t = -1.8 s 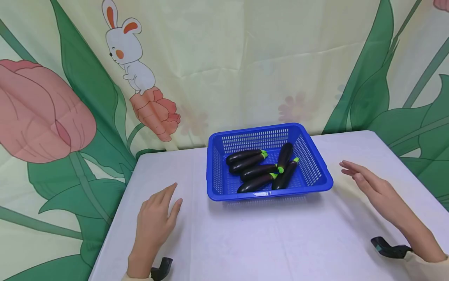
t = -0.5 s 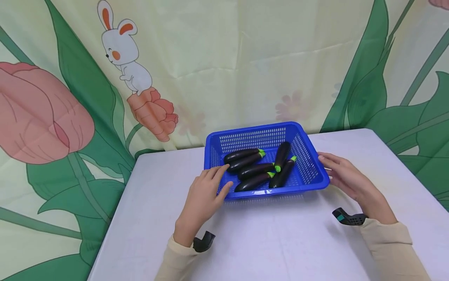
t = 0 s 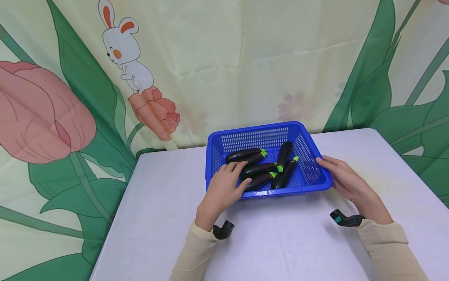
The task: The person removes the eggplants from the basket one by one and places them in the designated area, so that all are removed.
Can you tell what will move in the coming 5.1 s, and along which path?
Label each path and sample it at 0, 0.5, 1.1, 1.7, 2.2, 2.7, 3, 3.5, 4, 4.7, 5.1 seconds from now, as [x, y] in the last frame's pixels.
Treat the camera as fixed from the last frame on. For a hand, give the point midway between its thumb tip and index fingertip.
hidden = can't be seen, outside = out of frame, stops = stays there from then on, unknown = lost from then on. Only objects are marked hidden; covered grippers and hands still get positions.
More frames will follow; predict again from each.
dark purple eggplant: [258, 182] [258, 182] [257, 181] [257, 181] [257, 181] [255, 180] [253, 176] [243, 165] [224, 155] [196, 150] [194, 154]
left hand: [251, 171] [258, 175] [255, 180] [254, 183] [253, 184] [252, 183] [248, 181] [237, 171] [221, 160] [194, 156] [192, 160]

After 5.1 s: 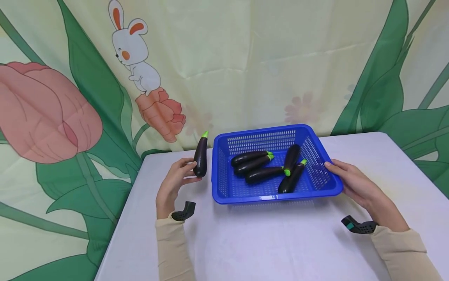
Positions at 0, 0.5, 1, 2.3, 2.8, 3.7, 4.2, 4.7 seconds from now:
dark purple eggplant: [201, 156] [199, 163] [197, 169] [195, 174] stops
left hand: [198, 162] [196, 168] [195, 174] [193, 178] [191, 175] [202, 153] [220, 152] [243, 159]

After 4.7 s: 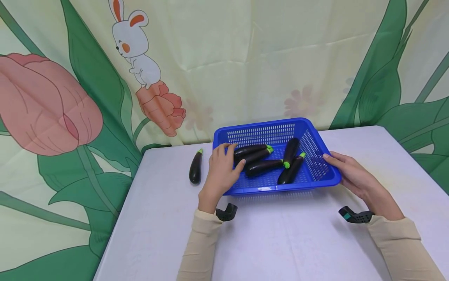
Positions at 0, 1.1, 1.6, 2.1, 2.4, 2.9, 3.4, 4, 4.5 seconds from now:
dark purple eggplant: [264, 167] [264, 167] [269, 168] [267, 168] [266, 169] [262, 165] [260, 156] [249, 143] [228, 140]
left hand: [243, 152] [271, 167] [269, 170] [266, 170] [264, 169] [260, 167] [258, 158] [247, 148] [228, 145]

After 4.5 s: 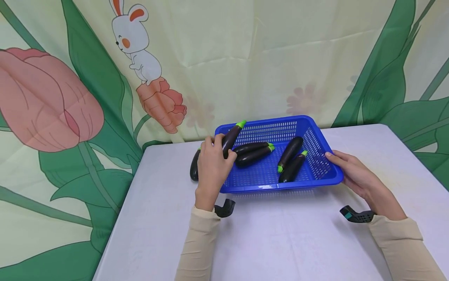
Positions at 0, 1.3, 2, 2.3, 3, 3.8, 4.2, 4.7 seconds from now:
dark purple eggplant: [229, 138] [184, 149] [181, 162] [182, 164] [184, 165] [187, 167] stops
left hand: [229, 143] [183, 156] [179, 167] [181, 168] [183, 167] [185, 155] [193, 148] [214, 143]

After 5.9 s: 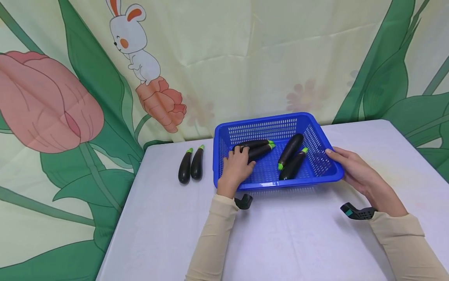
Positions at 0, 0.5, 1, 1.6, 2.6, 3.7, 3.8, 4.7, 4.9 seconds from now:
dark purple eggplant: [257, 154] [257, 154] [259, 158] [259, 156] [254, 151] [229, 139] [225, 139] [187, 142] [181, 145]
left hand: [254, 154] [254, 158] [254, 163] [255, 157] [252, 150] [224, 144] [220, 144] [183, 152] [179, 154]

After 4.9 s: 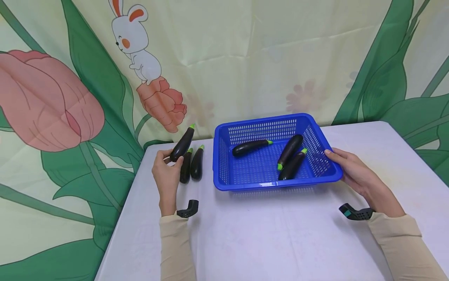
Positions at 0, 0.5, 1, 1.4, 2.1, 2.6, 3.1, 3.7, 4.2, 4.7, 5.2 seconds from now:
dark purple eggplant: [182, 144] [173, 157] [173, 163] stops
left hand: [179, 154] [170, 164] [169, 172] [170, 175] [169, 172] [169, 167] [172, 161] [185, 152] [203, 146] [228, 147] [258, 156]

